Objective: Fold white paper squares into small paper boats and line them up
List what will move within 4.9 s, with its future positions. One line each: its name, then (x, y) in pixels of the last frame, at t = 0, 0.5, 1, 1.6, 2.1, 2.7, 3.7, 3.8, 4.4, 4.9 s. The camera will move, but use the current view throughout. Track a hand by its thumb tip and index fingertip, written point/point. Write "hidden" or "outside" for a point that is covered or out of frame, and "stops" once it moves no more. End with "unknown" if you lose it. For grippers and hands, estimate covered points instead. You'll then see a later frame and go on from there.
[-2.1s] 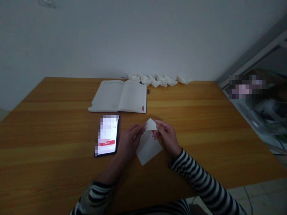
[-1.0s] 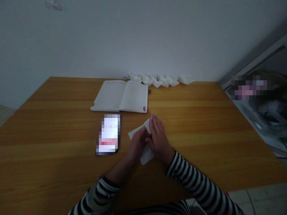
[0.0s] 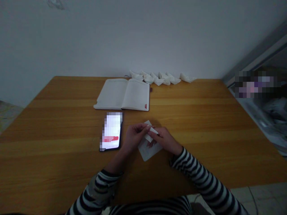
small folded white paper: (151, 134) (153, 125) (152, 124) (152, 129) (152, 126) (151, 125) (151, 123) (151, 121) (150, 122) (149, 123)
left hand: (152, 127)/(151, 131) (150, 127)/(149, 117) (151, 130)/(150, 122) (150, 128)/(152, 125) (148, 124)/(148, 123) (146, 124)/(145, 119) (147, 124)/(139, 119) (146, 123)/(140, 116) (145, 122)/(144, 124) (140, 119)/(145, 124)
right hand: (148, 133)/(148, 141) (153, 126)/(152, 116) (154, 131)/(151, 115) (155, 127)/(154, 125) (155, 125)/(158, 129) (156, 125)/(158, 127) (156, 124)/(157, 126) (157, 123)/(158, 125) (154, 126)/(155, 127) (154, 125)/(155, 127)

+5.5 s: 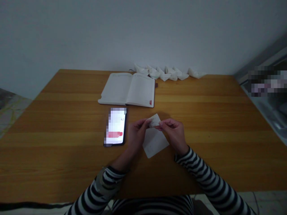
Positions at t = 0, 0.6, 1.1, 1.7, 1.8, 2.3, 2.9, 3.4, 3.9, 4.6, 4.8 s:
small folded white paper: (154, 121) (155, 122) (155, 122) (156, 123) (155, 125) (153, 126) (156, 129) (153, 129) (155, 125) stops
left hand: (151, 120)/(152, 122) (153, 122)/(152, 118) (151, 119)/(152, 120) (153, 121)/(153, 120) (155, 122)/(154, 122) (152, 121)/(152, 122) (157, 128)/(157, 129) (156, 125)/(153, 113) (151, 121)/(153, 115) (152, 127)/(157, 118) (154, 128)/(160, 119)
right hand: (159, 123)/(160, 124) (160, 122)/(160, 125) (158, 124)/(159, 126) (159, 124)/(163, 121) (158, 125)/(163, 125) (155, 127)/(156, 132) (158, 125)/(162, 134) (156, 126)/(156, 135) (156, 125)/(158, 129) (160, 125)/(156, 124) (162, 127)/(155, 124)

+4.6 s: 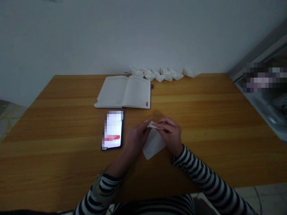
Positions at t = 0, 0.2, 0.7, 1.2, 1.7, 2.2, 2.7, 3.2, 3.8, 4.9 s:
left hand: (149, 128)/(154, 119) (151, 130)/(157, 120) (151, 127)/(152, 125) (153, 128)/(154, 126) (152, 125)/(150, 125) (153, 124)/(151, 126) (152, 124)/(148, 124) (152, 124)/(150, 121) (153, 129)/(153, 133) (154, 129)/(159, 123)
right hand: (157, 126)/(153, 125) (159, 127)/(152, 125) (161, 125)/(158, 124) (157, 125)/(158, 125) (157, 125)/(157, 126) (158, 122)/(160, 127) (157, 123)/(161, 128) (156, 124)/(161, 120) (152, 129)/(153, 121) (155, 125)/(152, 115)

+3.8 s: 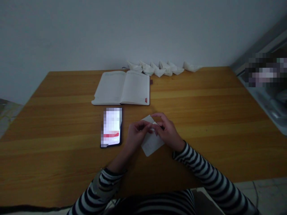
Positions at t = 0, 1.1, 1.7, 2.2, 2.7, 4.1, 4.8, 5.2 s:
small folded white paper: (153, 127) (156, 120) (155, 120) (153, 121) hidden (150, 123) (150, 124) (152, 121)
left hand: (153, 126)/(153, 130) (153, 126)/(158, 120) (154, 127)/(156, 117) (150, 127)/(152, 124) (148, 130)/(156, 123) (151, 125)/(153, 122) (149, 119)/(150, 131) (153, 125)/(153, 119)
right hand: (151, 126)/(152, 118) (154, 121)/(151, 112) (155, 124)/(151, 113) (154, 125)/(151, 119) (154, 126)/(150, 115) (152, 124)/(151, 127) (153, 125)/(151, 119) (155, 125)/(153, 122)

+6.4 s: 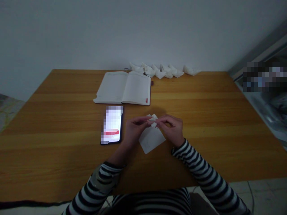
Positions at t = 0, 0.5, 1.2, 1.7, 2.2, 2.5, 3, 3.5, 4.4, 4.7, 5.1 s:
small folded white paper: (153, 121) (153, 121) (153, 124) (152, 124) (153, 125) (153, 124) (150, 126) (152, 124) (153, 121) stops
left hand: (153, 123)/(151, 119) (151, 120)/(150, 118) (153, 121)/(153, 119) (149, 121)/(151, 123) (152, 122)/(150, 133) (150, 122)/(150, 129) (148, 120)/(148, 124) (153, 126)/(153, 117) (152, 122)/(150, 123) (152, 120)/(148, 124) (153, 120)/(147, 116)
right hand: (156, 122)/(156, 124) (156, 120)/(159, 124) (154, 123)/(157, 120) (150, 126)/(149, 118) (155, 123)/(152, 113) (155, 123)/(152, 110) (148, 129)/(148, 120) (156, 124)/(151, 124) (154, 122)/(156, 123) (154, 120)/(156, 124) (154, 120)/(164, 120)

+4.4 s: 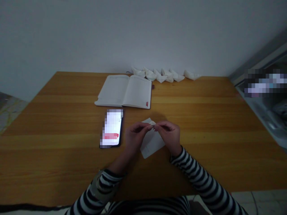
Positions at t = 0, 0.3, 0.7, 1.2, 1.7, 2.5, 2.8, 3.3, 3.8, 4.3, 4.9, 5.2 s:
left hand: (152, 126)/(150, 127) (152, 124)/(148, 128) (153, 125)/(147, 120) (151, 126)/(149, 134) (150, 125)/(154, 122) (150, 127)/(152, 127) (148, 127)/(149, 129) (149, 126)/(151, 129) (152, 127)/(149, 128) (154, 129)/(149, 131) (153, 129)/(149, 128) (154, 129)/(150, 127)
right hand: (154, 126)/(156, 127) (154, 125)/(156, 128) (154, 125)/(165, 125) (153, 128)/(158, 126) (153, 126)/(154, 119) (155, 126)/(152, 126) (157, 126)/(155, 127) (156, 126)/(155, 128) (156, 125)/(155, 126) stops

